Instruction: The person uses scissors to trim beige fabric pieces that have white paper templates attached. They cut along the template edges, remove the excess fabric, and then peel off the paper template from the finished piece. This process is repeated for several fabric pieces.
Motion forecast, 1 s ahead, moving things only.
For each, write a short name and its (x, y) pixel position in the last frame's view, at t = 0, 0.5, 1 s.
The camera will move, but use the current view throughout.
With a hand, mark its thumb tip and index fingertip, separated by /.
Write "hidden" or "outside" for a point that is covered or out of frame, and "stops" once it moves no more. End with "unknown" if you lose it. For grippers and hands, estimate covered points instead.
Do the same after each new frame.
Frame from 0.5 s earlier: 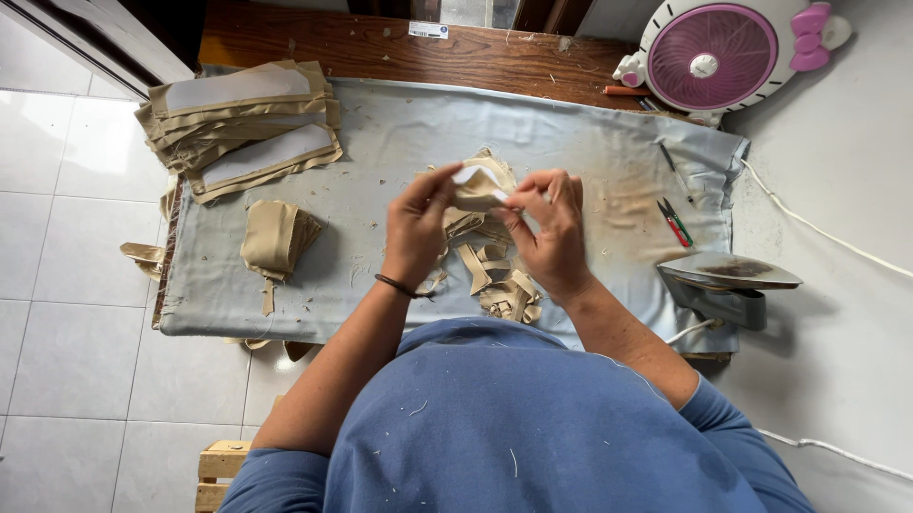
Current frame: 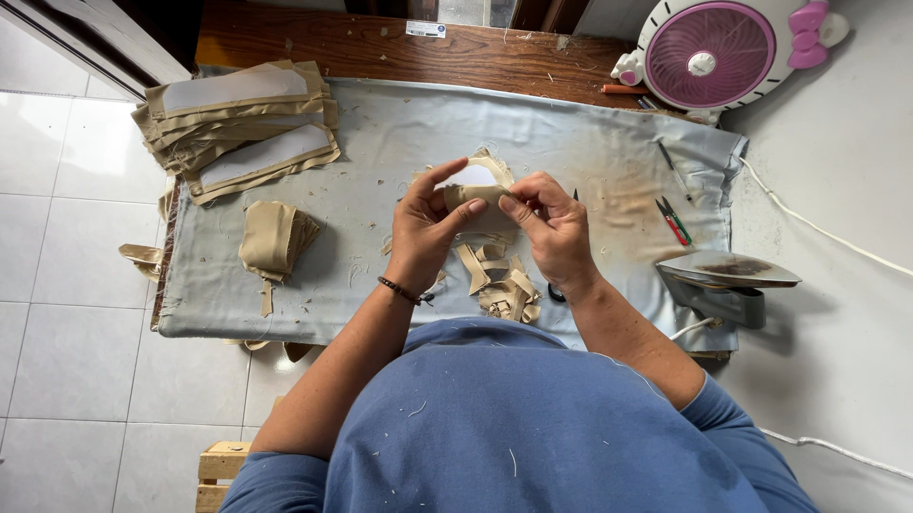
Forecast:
left hand: (482, 204)/(461, 161) (479, 201)/(476, 199) (449, 182)/(450, 179)

